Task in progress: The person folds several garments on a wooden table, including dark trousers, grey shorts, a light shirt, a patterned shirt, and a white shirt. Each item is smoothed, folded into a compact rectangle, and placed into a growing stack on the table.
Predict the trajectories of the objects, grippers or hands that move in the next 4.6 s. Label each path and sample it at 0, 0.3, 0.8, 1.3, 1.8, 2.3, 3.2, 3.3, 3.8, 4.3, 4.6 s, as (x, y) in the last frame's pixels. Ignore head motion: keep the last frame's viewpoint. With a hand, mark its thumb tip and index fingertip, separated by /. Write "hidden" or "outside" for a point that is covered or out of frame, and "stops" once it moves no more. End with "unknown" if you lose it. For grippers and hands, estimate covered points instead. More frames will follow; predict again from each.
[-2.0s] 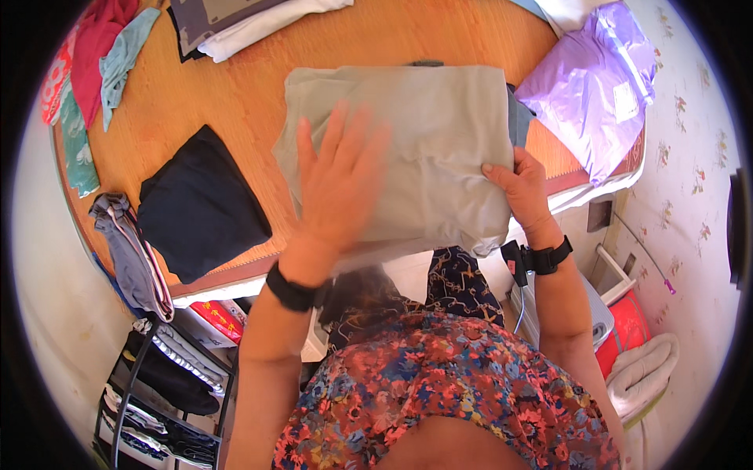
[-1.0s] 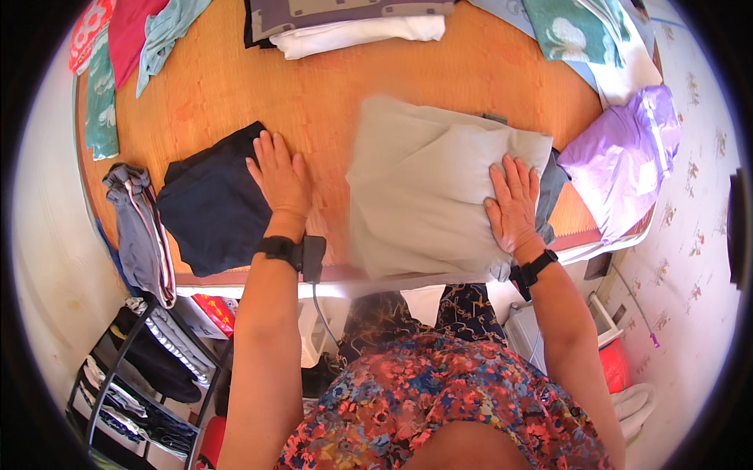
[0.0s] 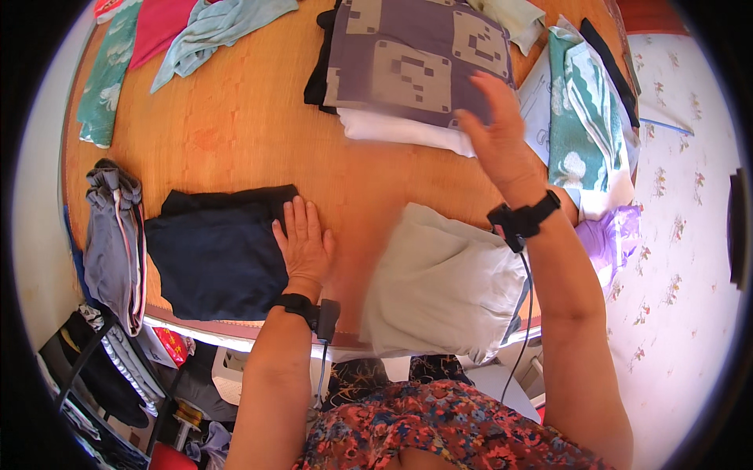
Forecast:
purple checker-patterned shorts: (419, 59) (421, 51) (423, 56) (451, 54) (487, 42) (539, 254) (481, 274) (486, 281) (482, 287) (580, 256) (580, 256)
right hand: (465, 111)/(474, 80) (422, 95)/(427, 71) (394, 96)/(415, 64) (396, 51)/(400, 47) (539, 65)/(514, 43) (572, 314)/(590, 291) (520, 316)/(524, 297) (529, 321)/(532, 302) (529, 327)/(532, 311) (553, 325)/(548, 321) (499, 305)/(504, 295)

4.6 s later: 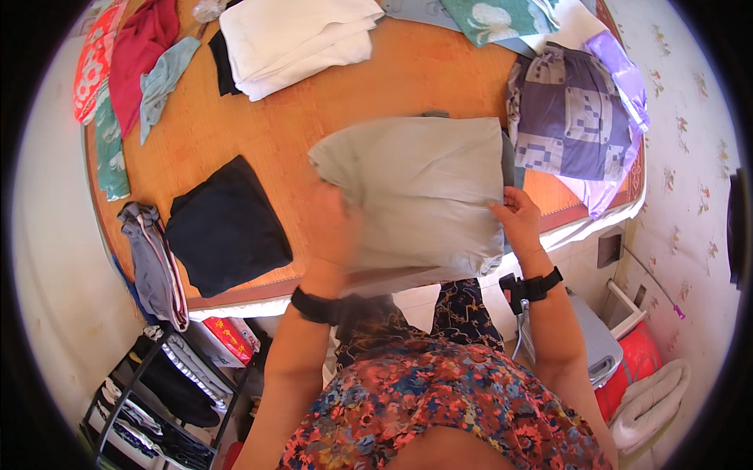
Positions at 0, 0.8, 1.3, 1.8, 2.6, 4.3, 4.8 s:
light grey-green trousers: (416, 192) (348, 199) (234, 221) stops
purple checker-patterned shorts: (568, 114) (568, 114) (568, 114) (568, 114) (559, 171) (368, 190) (368, 190)
white trousers: (298, 41) (298, 41) (298, 41) (298, 41) (298, 41) (298, 41) (294, 21)
left hand: (350, 203)/(345, 187) (259, 231)/(251, 217) (210, 254)/(189, 242) (386, 202)/(379, 165) (381, 210)/(378, 177) (260, 184)/(237, 169) (263, 186)/(242, 170)
right hand: (493, 203)/(498, 192) (429, 227)/(417, 192) (417, 197)/(413, 187) (579, 170)/(569, 171) (617, 211)/(608, 176) (366, 92)/(346, 59) (317, 55)/(300, 33)

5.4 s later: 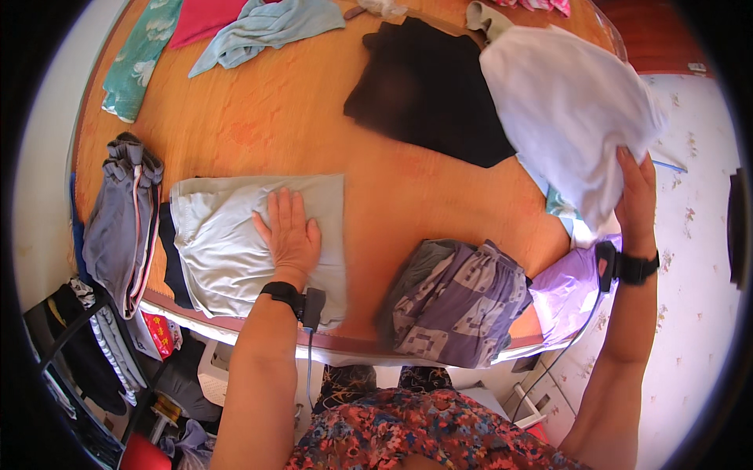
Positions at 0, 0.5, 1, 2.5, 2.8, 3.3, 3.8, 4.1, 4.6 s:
white trousers: (571, 117) (457, 299) (451, 291) (501, 295) (472, 308) (456, 307) (450, 307) (465, 315) (490, 305)
left hand: (310, 222)/(296, 193) (304, 228)/(294, 199) (396, 344)/(396, 332) (388, 388)/(401, 372) (364, 416)/(379, 400) (351, 415)/(357, 405) (346, 415)/(357, 414) (369, 412)/(380, 418) (436, 340)/(463, 327)
right hand: (621, 149)/(614, 128) (434, 360)/(439, 328) (442, 322)/(446, 305) (588, 221)/(583, 208) (577, 215)/(577, 204) (420, 367)/(421, 355) (400, 390)/(386, 377) (415, 401)/(396, 369) (470, 367)/(472, 337)

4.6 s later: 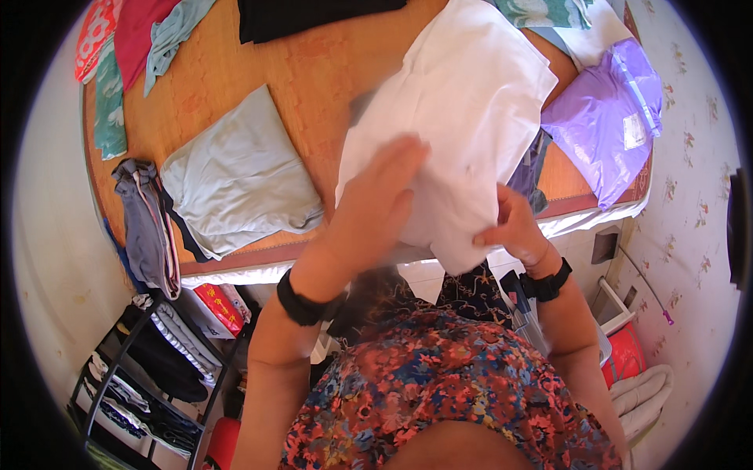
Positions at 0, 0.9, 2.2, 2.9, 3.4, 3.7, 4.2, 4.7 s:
white trousers: (453, 135) (448, 127) (412, 177) (328, 246) (191, 339) (191, 338) (187, 333) (177, 323)
left hand: (390, 196)/(408, 167) (358, 212)/(347, 197) (413, 244)/(410, 218) (344, 282)/(319, 240) (212, 359)/(203, 331) (210, 361)/(204, 338) (208, 359)/(201, 336) (197, 353)/(193, 329)
right hand: (472, 234)/(466, 194) (549, 122)/(554, 115) (489, 245)/(475, 242) (523, 198)/(514, 190) (254, 231)/(239, 219) (235, 218)/(218, 202) (231, 186)/(230, 170) (232, 173)/(230, 161)

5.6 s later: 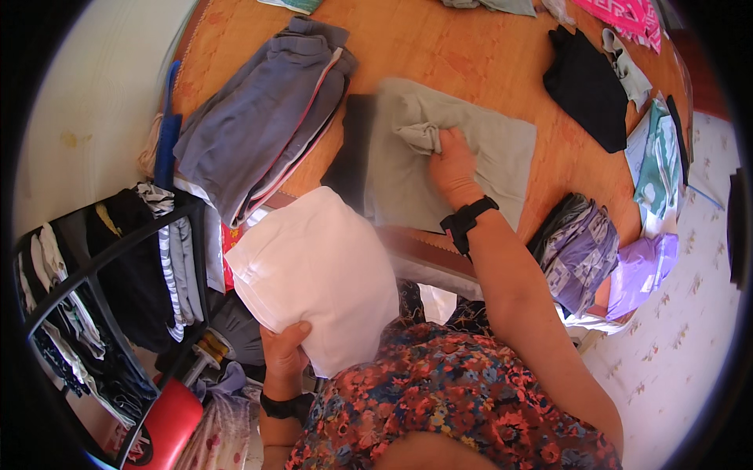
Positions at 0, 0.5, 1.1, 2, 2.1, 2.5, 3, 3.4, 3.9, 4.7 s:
light grey-green trousers: (441, 150) (513, 178) (542, 194) (423, 165) (425, 165) (420, 159) (412, 163) (404, 169) (409, 171) (426, 169)
white trousers: (315, 274) (372, 238) (452, 169) (426, 94) stops
left hand: (306, 326)/(286, 281) (355, 302)/(337, 240) (410, 170)/(415, 146) (330, 173)/(345, 161) (326, 176)/(344, 160) (350, 168)/(347, 140) (321, 173)/(322, 156) (382, 222)/(378, 212) (411, 211)/(381, 179) (446, 242)/(438, 214)
right hand: (428, 152)/(435, 137) (597, 206)/(595, 186) (615, 243)/(610, 221) (487, 196)/(488, 171) (498, 194)/(503, 171) (473, 188)/(477, 162) (477, 183)/(472, 160) (438, 139)/(415, 129) (417, 122)/(380, 114) (495, 145)/(462, 136)

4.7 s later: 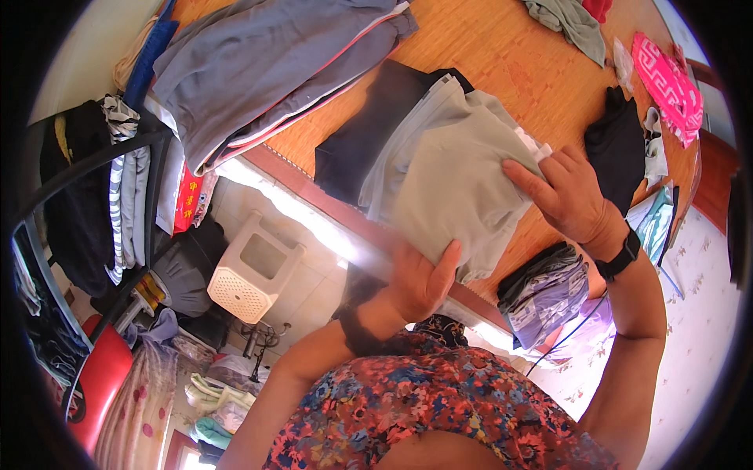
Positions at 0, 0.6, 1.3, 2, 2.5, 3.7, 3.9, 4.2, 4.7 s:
light grey-green trousers: (453, 176) (453, 195) (467, 180) (453, 171) stops
black folded garment: (616, 143) (616, 143) (616, 143) (616, 143) (616, 143) (616, 143) (616, 143) (619, 150) (587, 183)
left hand: (447, 260)/(455, 233) (439, 263)/(442, 230) (417, 230)/(416, 213) (391, 209)/(367, 177) (393, 208)/(382, 177) (422, 131)/(431, 95) stops
right hand: (542, 186)/(518, 165) (493, 174)/(469, 172) (494, 140)/(475, 117) (462, 96)/(460, 92) (467, 79)/(464, 75) (577, 182)/(571, 173) (598, 175)/(584, 168) (595, 158)/(597, 155) (610, 228)/(615, 229)

